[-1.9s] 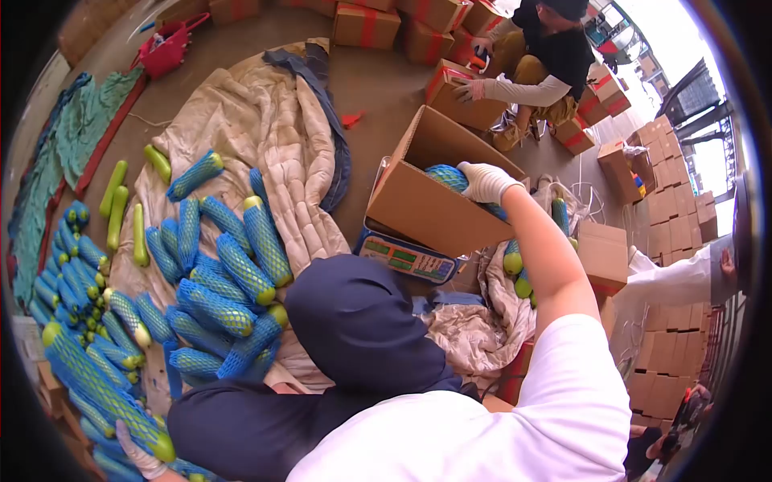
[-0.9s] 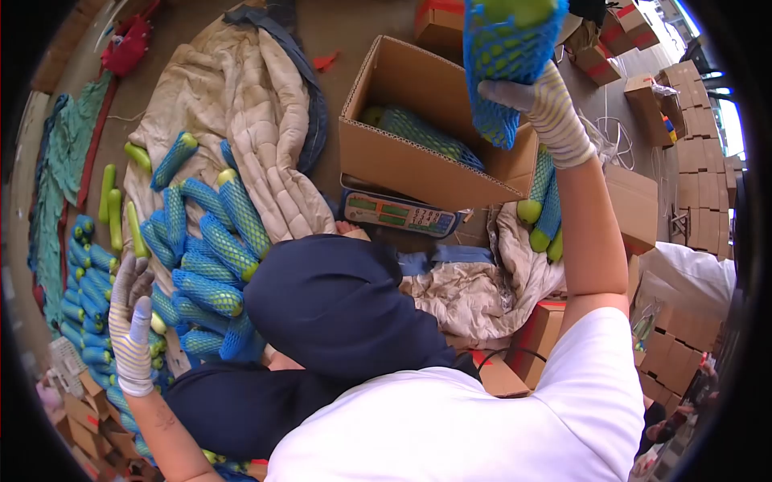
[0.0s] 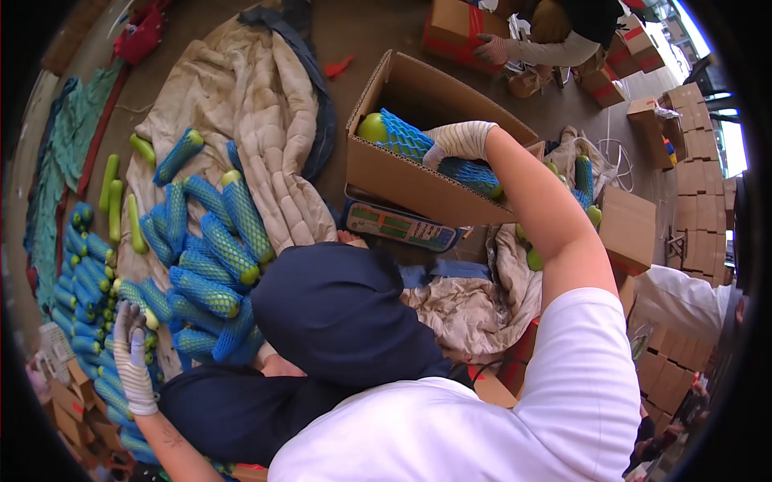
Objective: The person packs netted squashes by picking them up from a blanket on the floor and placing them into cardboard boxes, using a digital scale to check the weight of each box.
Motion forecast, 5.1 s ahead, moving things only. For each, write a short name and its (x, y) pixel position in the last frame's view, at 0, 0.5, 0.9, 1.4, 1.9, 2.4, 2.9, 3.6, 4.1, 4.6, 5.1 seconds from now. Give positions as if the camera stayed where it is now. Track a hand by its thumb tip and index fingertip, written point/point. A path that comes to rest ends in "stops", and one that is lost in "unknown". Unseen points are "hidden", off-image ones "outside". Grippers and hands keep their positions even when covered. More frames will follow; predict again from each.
cardboard box with red tape: (437, 142) (437, 142) (437, 142) (437, 142) (437, 142) (437, 142) (437, 142) (449, 93) (439, 47) hidden hidden
squash in blue net: (440, 151) (440, 151) (440, 151) (440, 151) (440, 151) (451, 185) (462, 164) hidden hidden hidden hidden
squash in blue net: (428, 151) (429, 149) (435, 156) (431, 149) (552, 60) (452, 97) (423, 122) hidden hidden hidden hidden
left hand: (136, 329)/(127, 303) (141, 331)/(133, 305) (131, 348)/(124, 322) (155, 337)/(142, 304) (429, 149)/(449, 110) (437, 181)/(422, 165) (443, 141)/(440, 126) (102, 299)/(102, 286) (188, 418)/(186, 419) (318, 462)/(326, 468) outside/(288, 473)
right hand: (426, 177)/(410, 165) (417, 175)/(418, 140) (448, 131)/(445, 100) (419, 169)/(413, 136) (558, 93)/(535, 51) (458, 137)/(471, 86) (437, 142)/(440, 132) (492, 52)/(483, 46) (461, 58)/(457, 49) (330, 136)/(329, 142) (302, 200)/(284, 182)

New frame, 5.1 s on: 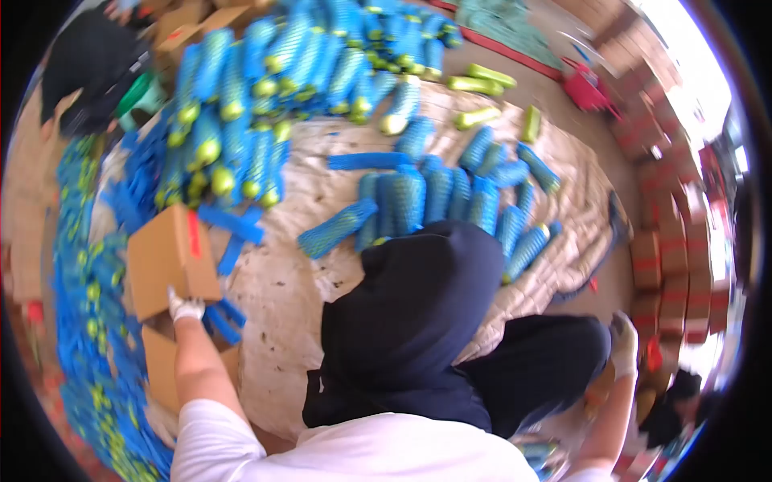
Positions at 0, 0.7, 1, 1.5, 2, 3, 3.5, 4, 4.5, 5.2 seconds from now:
cardboard box with red tape: (172, 259) (671, 228) (623, 343) (593, 373) stops
squash in blue net: hidden hidden (278, 166) (237, 145) (239, 142) (651, 244) (636, 397) (572, 358) (667, 363) hidden
squash in blue net: hidden hidden (206, 132) (206, 132) (206, 132) (221, 135) (342, 118) (637, 224) (676, 373) hidden
left hand: (166, 284)/(182, 283) (602, 278)/(603, 269) (550, 198)/(569, 161) (254, 156)/(227, 146) (252, 137)/(236, 145) (202, 148)/(215, 155) (284, 156)/(321, 142) (639, 279)/(606, 250) (646, 379)/(671, 349) (549, 224)/(539, 190)
right hand: (613, 328)/(616, 315) (643, 297)/(668, 247) (626, 350)/(628, 342) (619, 361)/(632, 354) (514, 198)/(507, 167) (674, 259)/(659, 241) (629, 397)/(635, 394) (566, 371)/(567, 365) (673, 381)/(674, 363) (569, 373)/(575, 365)

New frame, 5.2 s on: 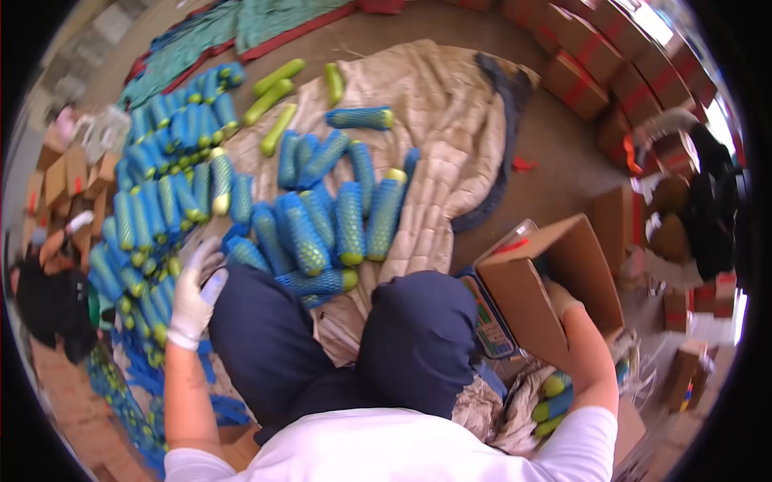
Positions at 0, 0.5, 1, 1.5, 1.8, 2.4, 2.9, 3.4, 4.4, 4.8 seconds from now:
squash in blue net: hidden (111, 231) (113, 216) (110, 218) (155, 217) (271, 133) (636, 242) (542, 274) (573, 303) hidden
squash in blue net: hidden (140, 220) (140, 220) (140, 220) (140, 220) (142, 219) (150, 264) (134, 239) (653, 297) (575, 291)
left hand: (225, 272)/(215, 242) (181, 291)/(172, 286) (131, 228)/(115, 224) (116, 217)/(128, 214) (113, 222)/(127, 210) (146, 222)/(133, 223) (130, 291)/(145, 273) (115, 280)/(147, 248) (302, 271)/(304, 215) (257, 276)/(257, 236)
right hand: (531, 299)/(541, 279) (539, 222)/(544, 204) (307, 210)/(306, 185) (193, 218)/(189, 202) (167, 190)/(176, 201) (250, 110)/(277, 98) (619, 259)/(654, 216) (542, 304)/(553, 284) (633, 310)/(664, 284) (569, 312)/(579, 268)

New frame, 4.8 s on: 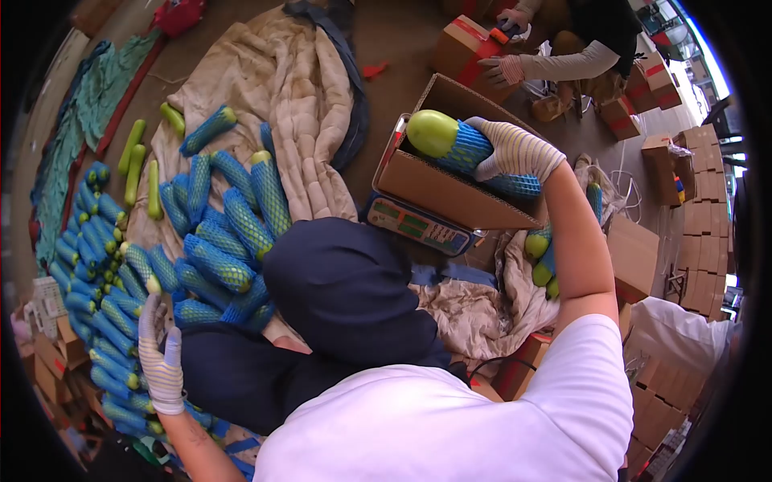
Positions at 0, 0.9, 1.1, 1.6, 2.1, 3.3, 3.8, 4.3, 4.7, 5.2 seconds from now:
cardboard box with red tape: (464, 159) (464, 159) (464, 159) (464, 159) (464, 159) (464, 159) (464, 159) (464, 159) (464, 144) (509, 58)
squash in blue net: (470, 151) (456, 164) (455, 166) (497, 112) (84, 232) (209, 299) (203, 291) stops
squash in blue net: hidden hidden hidden hidden hidden (207, 81) (454, 158) (463, 173) hidden hidden
left hand: (173, 329)/(155, 297) (176, 332)/(161, 304) (180, 335)/(163, 306) (160, 343)/(144, 322) (137, 290)/(114, 224) (210, 304)/(203, 299) (148, 324)/(141, 312) (107, 339)/(100, 323) (134, 347)/(127, 336) (198, 401)/(190, 399)
right hand: (478, 174)/(462, 126) (453, 162)/(449, 129) (438, 168)/(434, 139) (544, 80)/(489, 58) (52, 234)/(57, 223) (203, 110)/(210, 64) (484, 183)/(488, 150) (489, 198)/(495, 169) (508, 147)/(507, 134) (535, 44)/(533, 38)

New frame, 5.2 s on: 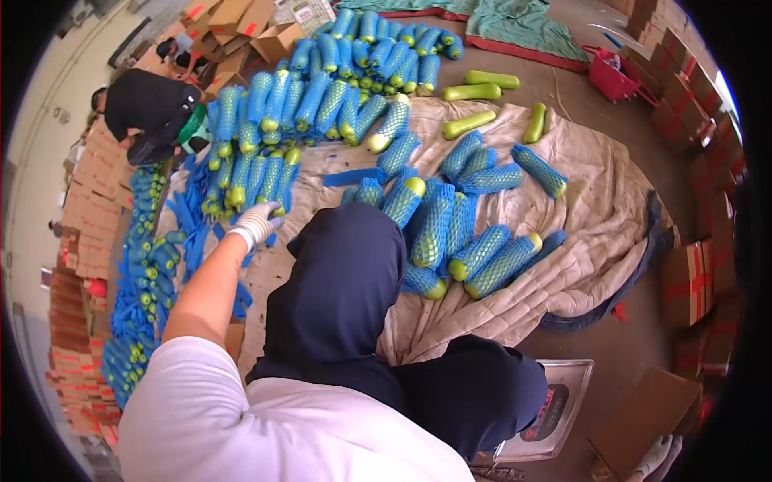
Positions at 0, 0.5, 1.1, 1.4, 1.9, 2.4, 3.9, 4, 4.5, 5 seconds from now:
cardboard box with red tape: (645, 422) (627, 437) stops
cardboard box with red tape: hidden hidden outside outside outside outside (553, 465) stops
left hand: (282, 221)/(279, 208) (267, 306)/(268, 300) (394, 199)/(396, 195) (428, 197)/(432, 192) (410, 224)/(416, 218) (351, 188)/(363, 194) (484, 212)/(490, 199) (522, 219)/(532, 202) (530, 277)/(524, 270) (533, 274)/(527, 270)
right hand: (659, 442)/(664, 438) (576, 412)/(586, 403) outside outside outside outside outside (346, 480)/(351, 480) (319, 456)/(326, 454) (324, 460)/(328, 458)

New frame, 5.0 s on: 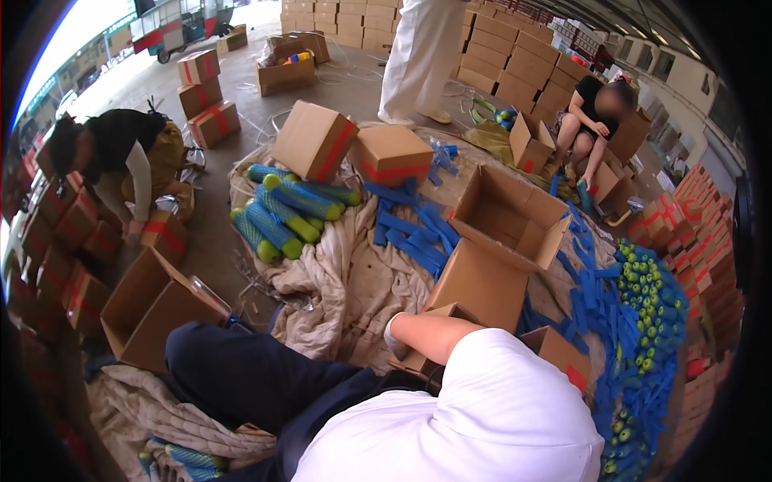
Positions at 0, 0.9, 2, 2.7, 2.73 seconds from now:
right hand: (395, 352)/(397, 347) (356, 365)/(353, 359) (311, 365)/(303, 360) (300, 364)/(293, 357) (300, 364)/(294, 357)

